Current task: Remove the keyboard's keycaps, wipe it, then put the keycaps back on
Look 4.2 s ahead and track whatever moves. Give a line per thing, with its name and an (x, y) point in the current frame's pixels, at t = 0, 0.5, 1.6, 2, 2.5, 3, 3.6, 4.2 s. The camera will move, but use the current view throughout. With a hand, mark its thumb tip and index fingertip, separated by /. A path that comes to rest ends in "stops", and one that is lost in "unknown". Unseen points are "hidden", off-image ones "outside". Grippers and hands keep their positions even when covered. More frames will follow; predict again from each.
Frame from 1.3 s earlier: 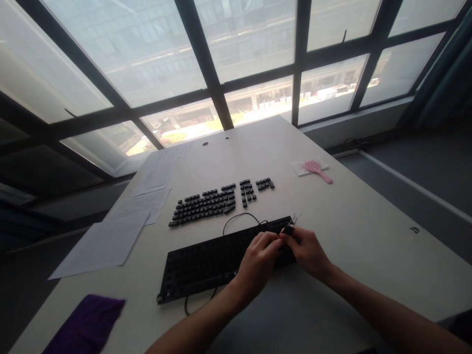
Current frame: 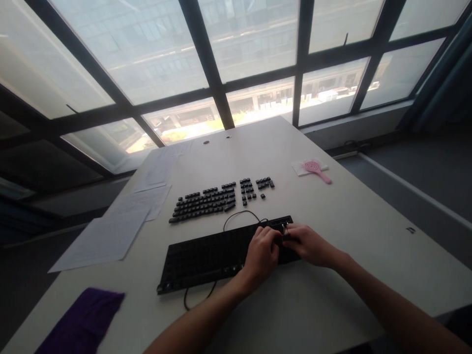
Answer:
wire keycap puller: (286, 234) (290, 231) (301, 227) (302, 224) (300, 222) (302, 221) (306, 216) (307, 214)
small black keycap: hidden hidden hidden hidden hidden hidden (279, 218) (266, 193)
left hand: (273, 245)/(283, 241) (287, 248)/(287, 243) (284, 236)/(290, 234) (285, 233)/(291, 233) (284, 234)/(291, 232) (284, 232)/(288, 226) (279, 219)/(283, 213) (267, 198)/(269, 189)
right hand: (285, 242)/(285, 247) (286, 236)/(285, 243) (290, 228)/(284, 232) (292, 226)/(286, 228) (288, 225)/(284, 229) (290, 222)/(284, 225) (295, 217)/(290, 222) (296, 216)/(291, 222)

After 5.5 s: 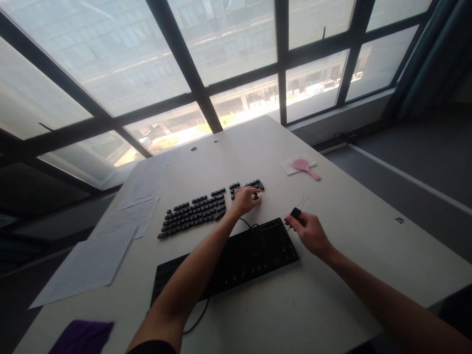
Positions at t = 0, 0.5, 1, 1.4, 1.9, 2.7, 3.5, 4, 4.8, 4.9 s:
wire keycap puller: (296, 211) (286, 232) (289, 240) (296, 233) (297, 230) (306, 216) (295, 226) stops
small black keycap: hidden hidden hidden hidden (286, 241) (263, 195) stops
long black keycap: hidden hidden hidden hidden hidden hidden (290, 237) (269, 193) (264, 192) (266, 197)
left hand: (259, 199)/(261, 192) (272, 242)/(282, 240) (293, 262)/(286, 252) (290, 253)/(288, 246) (287, 255)/(292, 248) (264, 195)/(263, 190) (301, 261)/(298, 251) (274, 197)/(268, 190) (266, 195)/(261, 189) (251, 200)/(250, 196)
right hand: (287, 216)/(285, 222) (282, 239)/(284, 247) (285, 244)/(285, 251) (286, 241)/(285, 244) (286, 237)/(285, 238) (294, 220)/(292, 228) (286, 228)/(282, 229) stops

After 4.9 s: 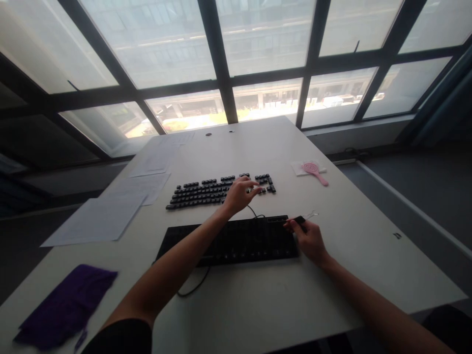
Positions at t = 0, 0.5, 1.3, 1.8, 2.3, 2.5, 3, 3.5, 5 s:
wire keycap puller: (301, 219) (247, 233) (193, 235) stops
small black keycap: hidden hidden (155, 272) (163, 221) (159, 221) stops
small black keycap: hidden hidden hidden hidden hidden (153, 272) (147, 263) (170, 218) (158, 221)
left hand: (261, 189)/(260, 186) (163, 273)/(167, 260) (157, 275)/(161, 270) (168, 220)/(169, 216) (161, 268)/(164, 258) (164, 278)/(168, 269) (159, 260)/(162, 255) (177, 220)/(177, 216) (171, 270)/(172, 266)
right hand: (291, 221)/(286, 223) (235, 242)/(234, 241) (183, 242)/(186, 250) stops

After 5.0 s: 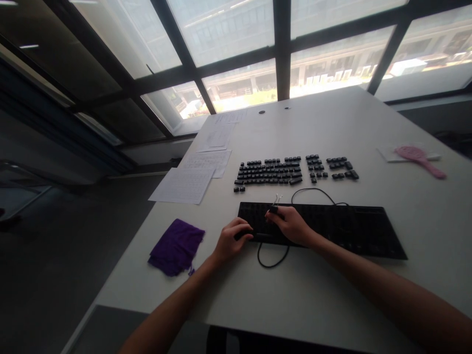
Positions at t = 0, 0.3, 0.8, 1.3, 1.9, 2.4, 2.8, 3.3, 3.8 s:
wire keycap puller: (274, 208) (275, 209) (275, 208) (287, 196) stops
small black keycap: (251, 233) (245, 197) (247, 189) stops
black spacebar keycap: (266, 236) (266, 236) (266, 236) (268, 237) (271, 237) (272, 237) (272, 237) (273, 235) (269, 225)
left hand: (252, 236)/(253, 233) (248, 200)/(248, 196) (249, 191)/(248, 187) (275, 243)/(277, 230) (278, 241)/(281, 235) (278, 240)/(280, 235) (280, 245)/(279, 235) (279, 238)/(280, 233) (272, 227)/(269, 225)
right hand: (267, 215)/(269, 223) (267, 214)/(269, 223) (267, 214)/(268, 222) (276, 200)/(273, 207) (274, 202)/(272, 209) (274, 202)/(272, 209) (274, 203)/(272, 211) (273, 205)/(271, 212) (275, 201)/(272, 209)

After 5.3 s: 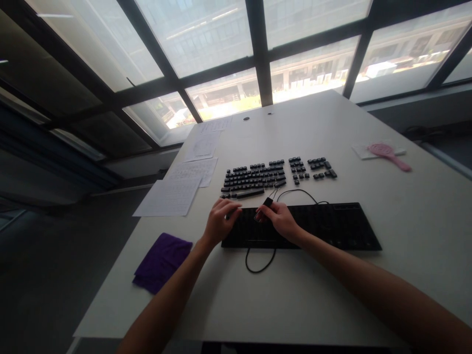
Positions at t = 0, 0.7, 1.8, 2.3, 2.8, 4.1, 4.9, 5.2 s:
wire keycap puller: (268, 202) (299, 193) (300, 197) (303, 196) (308, 194) (313, 197) stops
small black keycap: hidden (283, 241) (269, 191) stops
small black keycap: hidden hidden hidden hidden (300, 245) (281, 189) stops
left hand: (241, 210)/(243, 207) (284, 249)/(285, 237) (272, 193)/(273, 189) (279, 203)/(278, 201) (299, 251)/(300, 242) (282, 195)/(282, 192) (313, 252)/(315, 248) (314, 253)/(316, 248)
right hand: (259, 206)/(258, 213) (289, 195)/(286, 203) (291, 200)/(287, 208) (293, 198)/(289, 205) (300, 198)/(297, 206) (305, 201)/(301, 211) (307, 198)/(302, 207) (307, 199)/(303, 207)

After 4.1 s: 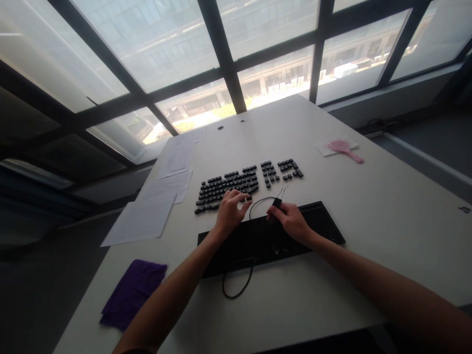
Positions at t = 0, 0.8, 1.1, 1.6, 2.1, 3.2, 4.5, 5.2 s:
wire keycap puller: (277, 202) (280, 200) (280, 200) (281, 200) (283, 197) (299, 184) (296, 232) (297, 239)
small black keycap: hidden (282, 251) (281, 248) (258, 195) stops
left hand: (252, 203)/(252, 200) (283, 255)/(284, 251) (283, 257)/(284, 251) (262, 197)/(261, 193) (263, 209)/(261, 209) (287, 246)/(287, 240) (298, 255)/(294, 245) (300, 250)/(294, 248)
right hand: (270, 207)/(269, 216) (271, 204)/(270, 212) (272, 204)/(270, 213) (272, 205)/(270, 214) (274, 202)/(272, 211) (290, 188)/(287, 194) (291, 241)/(293, 249) (294, 242)/(298, 252)

